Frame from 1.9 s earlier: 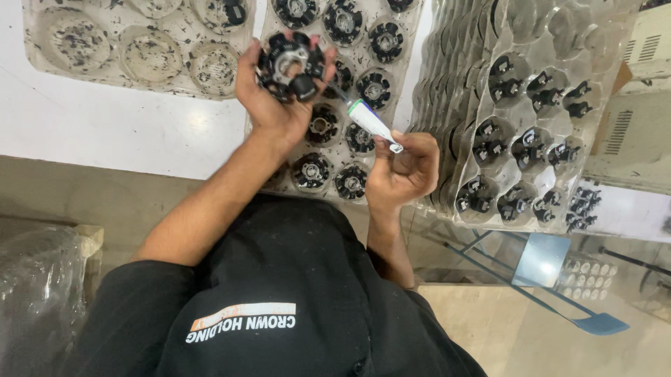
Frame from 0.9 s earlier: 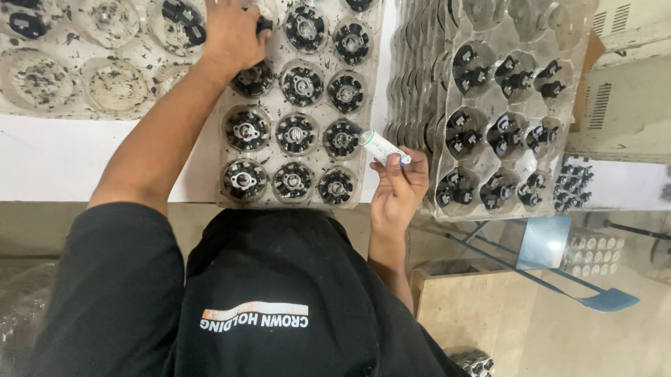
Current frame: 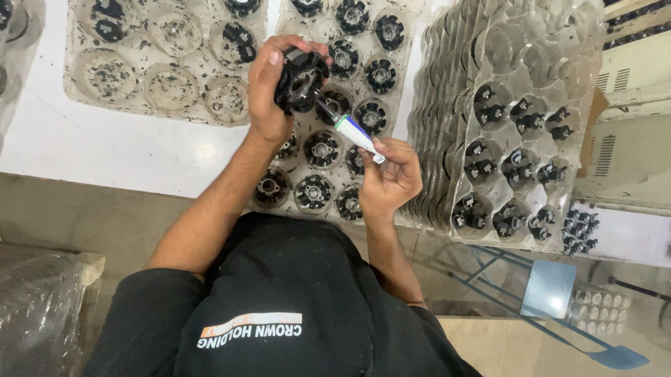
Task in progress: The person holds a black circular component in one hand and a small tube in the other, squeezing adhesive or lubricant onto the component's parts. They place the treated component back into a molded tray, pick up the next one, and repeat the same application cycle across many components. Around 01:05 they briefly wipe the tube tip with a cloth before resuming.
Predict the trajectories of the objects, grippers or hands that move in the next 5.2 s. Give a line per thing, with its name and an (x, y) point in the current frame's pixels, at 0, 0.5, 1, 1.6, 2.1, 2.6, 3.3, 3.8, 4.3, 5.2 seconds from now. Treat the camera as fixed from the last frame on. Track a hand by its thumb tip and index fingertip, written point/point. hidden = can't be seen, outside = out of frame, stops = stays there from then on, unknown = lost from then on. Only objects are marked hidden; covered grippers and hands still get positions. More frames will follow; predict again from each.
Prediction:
small white adhesive tube: (354, 134) (347, 143) (351, 144) (360, 138) (355, 141) (353, 141) (383, 178) (391, 171) (391, 154) (349, 132)
black circular stator: (301, 80) (304, 93) (306, 92) (300, 99) (302, 101) (305, 100) (301, 66) (300, 50) stops
black circular stator: (332, 103) (332, 103) (332, 103) (332, 103) (332, 103) (332, 103) (332, 103) (337, 107) (337, 118) (306, 87)
left hand: (274, 55)/(304, 51) (286, 71)/(316, 63) (281, 67)/(315, 61) (266, 80)/(300, 71) (269, 85)/(302, 80) (271, 84)/(306, 80) unknown
right hand: (362, 150)/(383, 151) (359, 154)/(371, 156) (365, 157)/(374, 158) (370, 153)/(388, 151) (365, 152)/(379, 154) (362, 151)/(378, 154) (391, 192)/(409, 191) (406, 179)/(408, 169) (404, 166)/(403, 153) (357, 146)/(372, 146)

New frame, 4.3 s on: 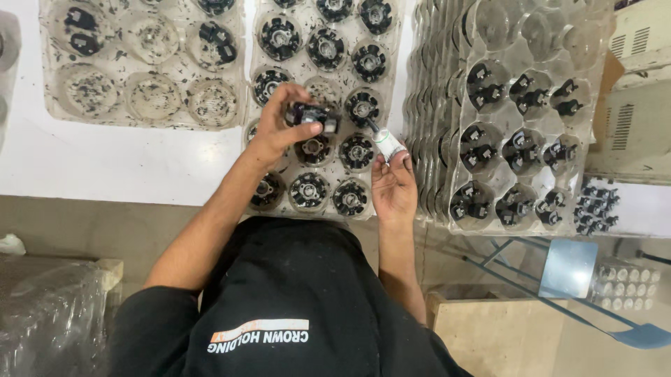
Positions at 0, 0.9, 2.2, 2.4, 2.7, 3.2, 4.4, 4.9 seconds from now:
small white adhesive tube: (387, 143) (337, 127) (334, 134) (336, 131) (341, 131) (342, 133) (389, 147) (367, 123)
black circular stator: (313, 117) (268, 91) (280, 90) (280, 92) (285, 97) (287, 100) (321, 100) (321, 100)
black circular stator: (326, 48) (326, 48) (326, 48) (326, 48) (326, 48) (326, 48) (328, 57) (288, 66)
left hand: (318, 125)/(311, 102) (270, 66)/(293, 54) (259, 68)/(287, 54) (253, 72)/(282, 58) (260, 76)/(289, 70) (261, 79)/(290, 76) (354, 56)/(335, 42) (275, 76)/(276, 38)
right hand: (401, 156)/(400, 142) (347, 140)/(362, 140) (344, 145)/(356, 147) (344, 145)/(357, 144) (352, 143)/(364, 144) (352, 145)/(366, 147) (400, 159)/(401, 146) (377, 133)/(384, 128)

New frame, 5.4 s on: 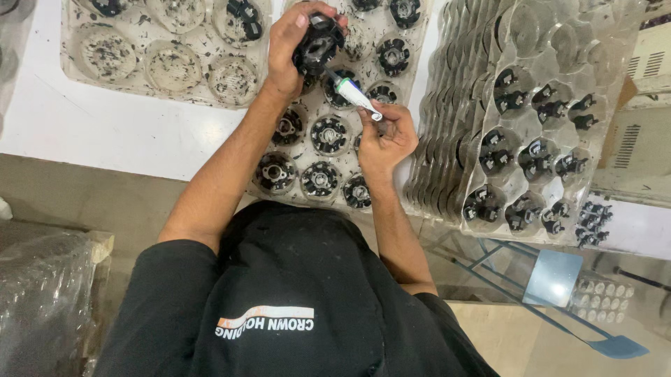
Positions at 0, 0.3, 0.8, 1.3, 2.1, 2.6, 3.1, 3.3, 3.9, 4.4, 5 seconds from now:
small white adhesive tube: (354, 94) (351, 98) (352, 99) (352, 103) (362, 104) (359, 110) (360, 112) (361, 111) (397, 148) (403, 150) (426, 146)
black circular stator: (318, 44) (320, 48) (321, 52) (324, 58) (317, 59) (321, 71) (320, 73) (321, 72) (343, 54) (358, 41) (358, 41)
left hand: (299, 16)/(329, 14) (304, 22)/(332, 19) (307, 28)/(333, 24) (309, 34)/(334, 32) (287, 33)/(321, 29) (289, 50)/(319, 45) stops
right hand: (363, 111)/(377, 109) (360, 113)/(372, 113) (361, 113)/(374, 112) (365, 118)/(371, 115) (370, 119)/(383, 119) (368, 125)/(379, 126) (369, 128)/(381, 128) (369, 127)/(381, 125) (403, 158)/(414, 158) (413, 166)/(413, 154) (430, 159)/(431, 158)

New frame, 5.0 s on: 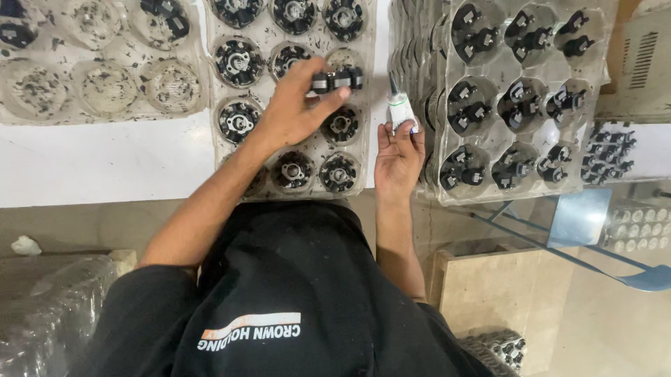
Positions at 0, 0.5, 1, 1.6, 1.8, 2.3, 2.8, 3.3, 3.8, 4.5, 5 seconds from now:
small white adhesive tube: (401, 111) (341, 115) (330, 130) (334, 129) (333, 130) (344, 125) (339, 128) (347, 120) (386, 142) stops
black circular stator: (334, 80) (248, 67) (254, 87) (264, 83) (263, 82) (263, 84) (270, 89) (276, 83) (341, 67) stops
black circular stator: (344, 18) (344, 18) (344, 18) (344, 18) (344, 18) (344, 18) (344, 18) (344, 18) (344, 18) (348, 16) (349, 50)
left hand: (341, 99)/(326, 83) (231, 48)/outside (256, 61)/(280, 40) (262, 58)/(286, 37) (257, 53)/(282, 35) (234, 55)/(273, 40) (243, 61)/(281, 55) (245, 57)/(285, 52) (335, 19)/(336, 23) (375, 38)/(346, 2) (362, 55)/(345, 50)
right hand: (407, 125)/(410, 122) (348, 127)/(369, 127) (344, 140)/(353, 145) (347, 140)/(358, 146) (346, 141)/(359, 148) (348, 137)/(372, 143) (346, 138)/(365, 146) (359, 131)/(379, 128) (400, 149)/(402, 136) (406, 148)/(399, 133) (408, 137)/(403, 132)

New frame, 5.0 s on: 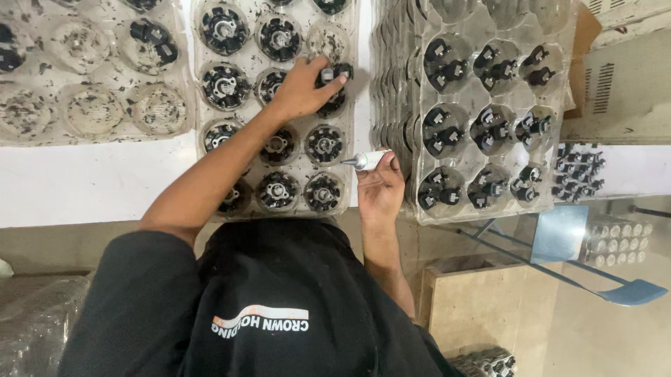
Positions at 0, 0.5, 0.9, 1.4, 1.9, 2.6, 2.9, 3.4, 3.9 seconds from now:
small white adhesive tube: (369, 160) (334, 128) (304, 156) (304, 161) (312, 150) (308, 150) (303, 152) (302, 154) (311, 147)
black circular stator: (332, 76) (227, 94) (233, 121) (241, 124) (243, 120) (226, 107) (231, 113) (234, 110) (238, 101)
left hand: (345, 81)/(329, 75) (204, 76)/(233, 48) (212, 90)/(249, 82) (219, 94)/(254, 88) (220, 90)/(257, 85) (220, 88)/(240, 58) (227, 95)/(246, 72) (223, 88)/(246, 69) (205, 77)/(237, 59)
right hand: (389, 157)/(385, 153) (347, 138)/(364, 133) (313, 164)/(326, 173) (327, 167)/(325, 175) (323, 161)/(343, 161) (318, 163)/(336, 164) (314, 162)/(325, 165) (316, 162)/(324, 168) (323, 159)/(340, 160)

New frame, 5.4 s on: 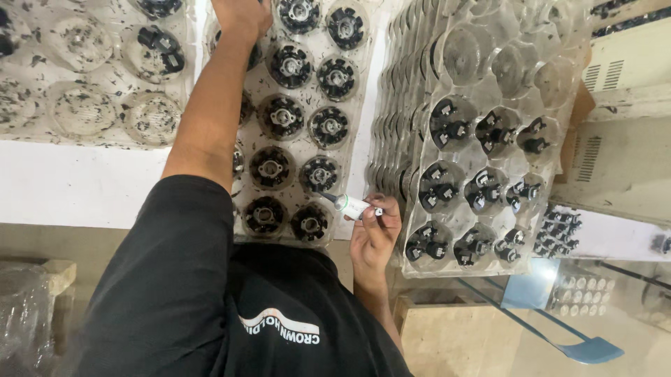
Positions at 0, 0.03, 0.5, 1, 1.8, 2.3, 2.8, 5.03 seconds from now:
small white adhesive tube: (354, 207) (353, 206) (345, 175) (318, 158) (290, 194) (290, 203) (300, 204) (340, 208)
black circular stator: hidden hidden (255, 26) (205, 90) (227, 148) (236, 147) (234, 150) outside
right hand: (370, 211)/(375, 205) (370, 210)/(375, 204) (357, 183)/(367, 177) (331, 167)/(348, 165) (303, 204)/(317, 223) (301, 211)/(316, 231) (312, 213)/(330, 229) (350, 218)/(365, 220)

